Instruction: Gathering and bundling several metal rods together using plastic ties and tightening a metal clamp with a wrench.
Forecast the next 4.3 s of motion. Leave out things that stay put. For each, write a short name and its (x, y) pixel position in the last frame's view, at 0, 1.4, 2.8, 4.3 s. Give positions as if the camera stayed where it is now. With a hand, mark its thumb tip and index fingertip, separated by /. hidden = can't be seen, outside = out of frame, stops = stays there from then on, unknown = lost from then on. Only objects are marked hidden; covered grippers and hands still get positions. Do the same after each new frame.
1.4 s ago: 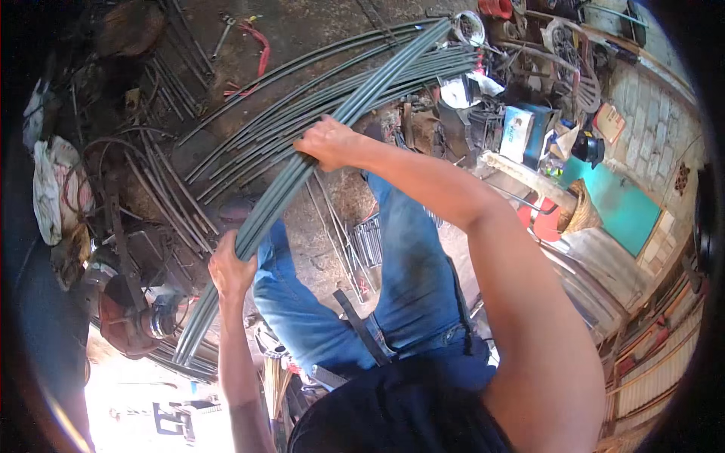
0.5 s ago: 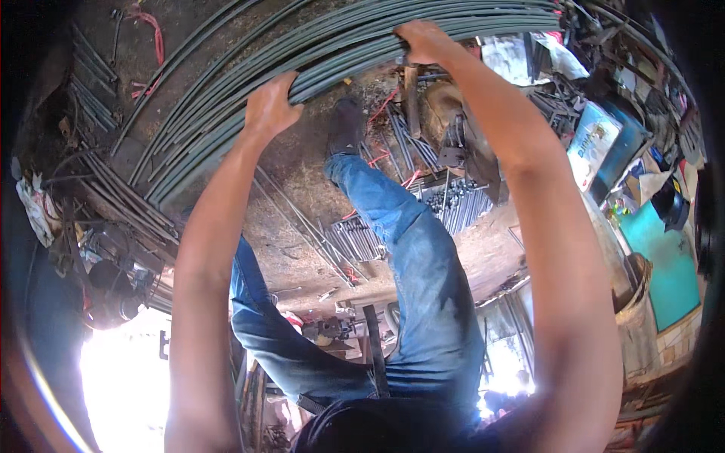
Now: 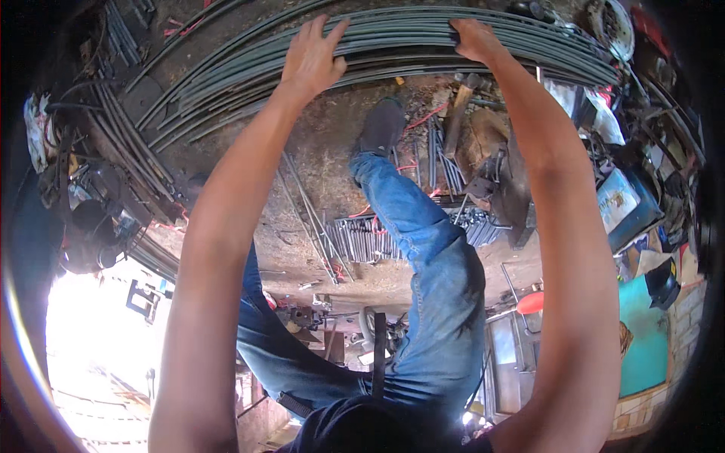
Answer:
untied bundle of gray metal rods: (391, 34) (116, 307) hidden hidden
left hand: (338, 52)/(342, 17) (170, 356)/(164, 348) (167, 343)/(169, 338) (152, 301)/(153, 297)
right hand: (462, 41)/(449, 20) (150, 311)/(148, 300) (116, 312)/(117, 308) (142, 269)/(141, 265)

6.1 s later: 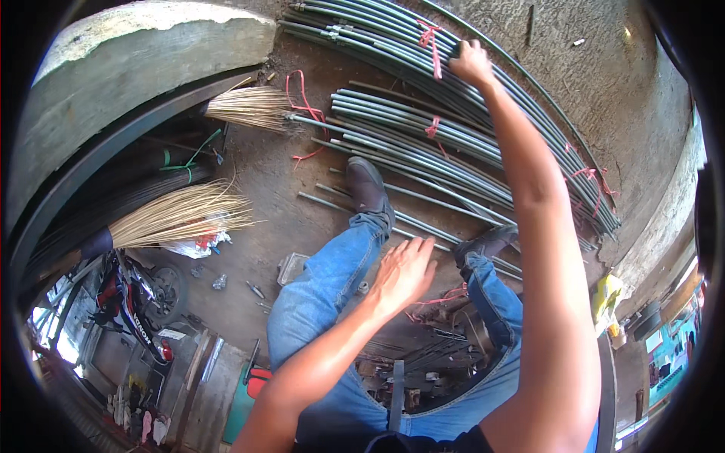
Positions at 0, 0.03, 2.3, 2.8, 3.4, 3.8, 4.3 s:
metal rod bundle with red ties: (481, 82) (478, 78) (434, 55) (497, 107) (617, 359) (614, 392) (550, 320)
long red plastic tie: (429, 36) (429, 36) hidden (437, 40) (637, 391) (603, 413) (532, 395)
short red plastic tie: (585, 173) (585, 173) hidden hidden (655, 312) (656, 334) (611, 246)
right hand: (449, 53)/(454, 42) (449, 56)/(457, 43) (329, 9)/outside (277, 20)/outside unknown

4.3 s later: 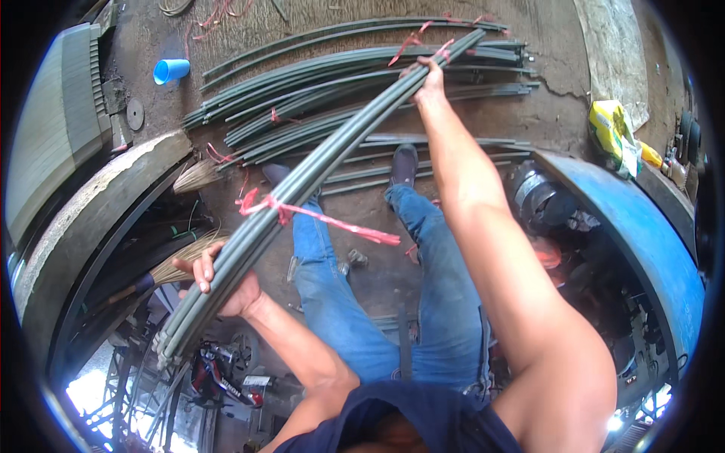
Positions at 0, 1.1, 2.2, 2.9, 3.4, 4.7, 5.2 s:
metal rod bundle with red ties: (334, 153) (290, 398) (358, 433) (424, 431) (420, 418) (454, 390) (444, 427)
long red plastic tie: (274, 206) (195, 413) outside (460, 452) (448, 433) (467, 404) (424, 417)
short red plastic tie: (443, 52) (438, 389) (380, 425) (394, 425) (386, 410) (428, 378) (415, 414)
left hand: (180, 292)/(173, 260) (133, 418)/(136, 424) outside outside outside (462, 446)/(466, 438) (463, 430)/(469, 423)
right hand: (422, 56)/(420, 64) (398, 315)/(391, 322) (381, 376)/(378, 378) (400, 380)/(400, 381) (394, 365)/(396, 366) (447, 342)/(449, 342) (436, 441)/(433, 436)

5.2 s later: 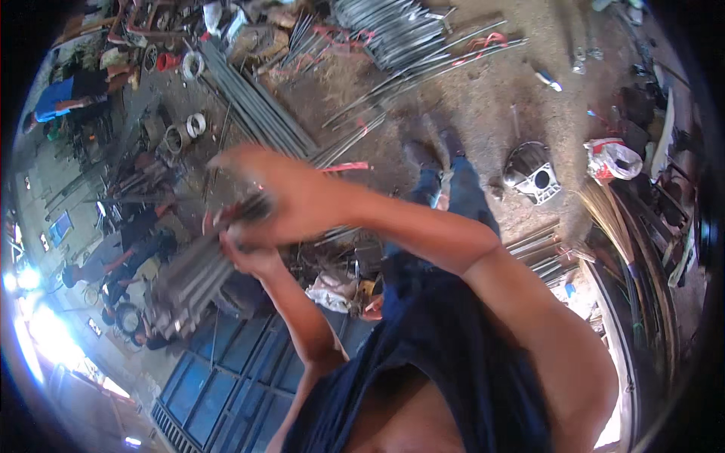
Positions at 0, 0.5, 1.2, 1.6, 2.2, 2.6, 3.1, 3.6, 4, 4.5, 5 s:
metal rod bundle with red ties: (266, 204) (295, 102) (575, 63) (559, 64) (527, 81) (526, 77) (509, 65) (497, 63) (487, 68) (486, 73) (479, 71)
long red plastic tie: (346, 168) (333, 193) (545, 101) (555, 75) (558, 84) (553, 74) (519, 64) (504, 59) (493, 65) stops
short red plastic tie: (362, 128) hidden hidden (484, 58) hidden hidden hidden hidden hidden (414, 104) (419, 101)
left hand: (232, 249)/(218, 225) (370, 114)/(301, 87) (557, 88)/(553, 64) (571, 84)/(565, 86) (516, 96)/(511, 98) (510, 90)/(507, 89) (479, 86)/(474, 83) (472, 82)/(467, 79) (462, 86)/(460, 82) (460, 91)/(458, 84) (456, 86)/(455, 66)
right hand: (247, 227)/(230, 159) (231, 153)/(290, 57) (611, 83)/(604, 52) (631, 77)/(619, 60) (618, 83)/(612, 74) (615, 72)/(609, 65) (581, 52)/(575, 43) (559, 42)/(552, 39) (526, 64)/(518, 48) (528, 65)/(520, 55) (525, 63)/(520, 54)

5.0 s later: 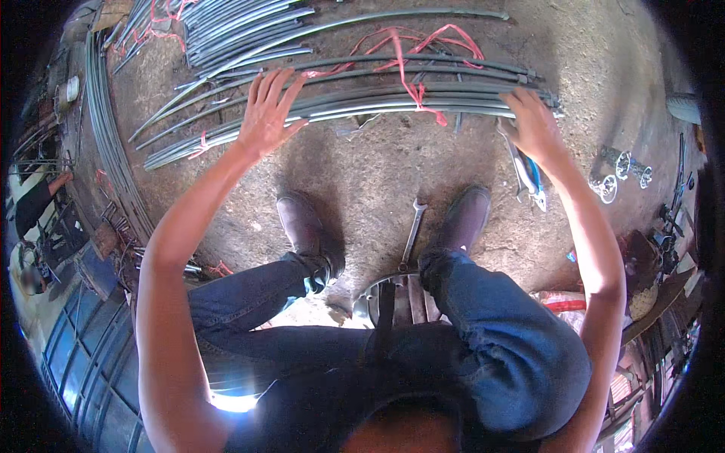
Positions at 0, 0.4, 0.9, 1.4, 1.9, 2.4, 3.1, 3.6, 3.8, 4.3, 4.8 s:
long red plastic tie: (417, 97) (418, 96) (418, 105) (417, 105) (415, 111) (402, 89) (415, 98) (418, 92) (417, 101) (428, 109) outside
left hand: (303, 122)/(305, 75) (332, 113)/(339, 77) (394, 104)/(385, 98) (419, 123)/(411, 115) (428, 159)/(422, 149) (427, 211)/(426, 202) (408, 105)/(410, 90) (420, 117)/(414, 110) (427, 137)/(419, 125) (424, 165)/(421, 153) (340, 154)/(333, 148)
right hand: (508, 121)/(505, 97) (432, 120)/(443, 105) (426, 139)/(426, 135) (438, 117)/(435, 100) (423, 102)/(415, 91) (414, 95)/(421, 90) (419, 93)/(425, 88) (425, 78)/(424, 74) (424, 67)/(422, 76) (440, 77)/(440, 71) unknown

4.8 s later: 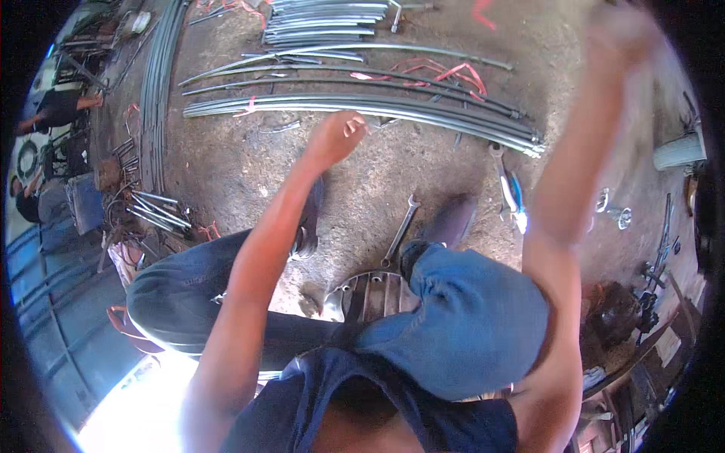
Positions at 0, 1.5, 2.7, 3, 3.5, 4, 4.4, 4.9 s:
short red plastic tie: (249, 106) (264, 103) (266, 92) (264, 92) (266, 93) (266, 91) (267, 94) (260, 94)
left hand: (366, 129)/(361, 126) (254, 115)/(249, 110) (261, 105)/(255, 96) (261, 100)/(255, 94) (259, 103)/(256, 94) (260, 105)/(258, 95) (227, 126)/(229, 118) (262, 101)/(257, 96)

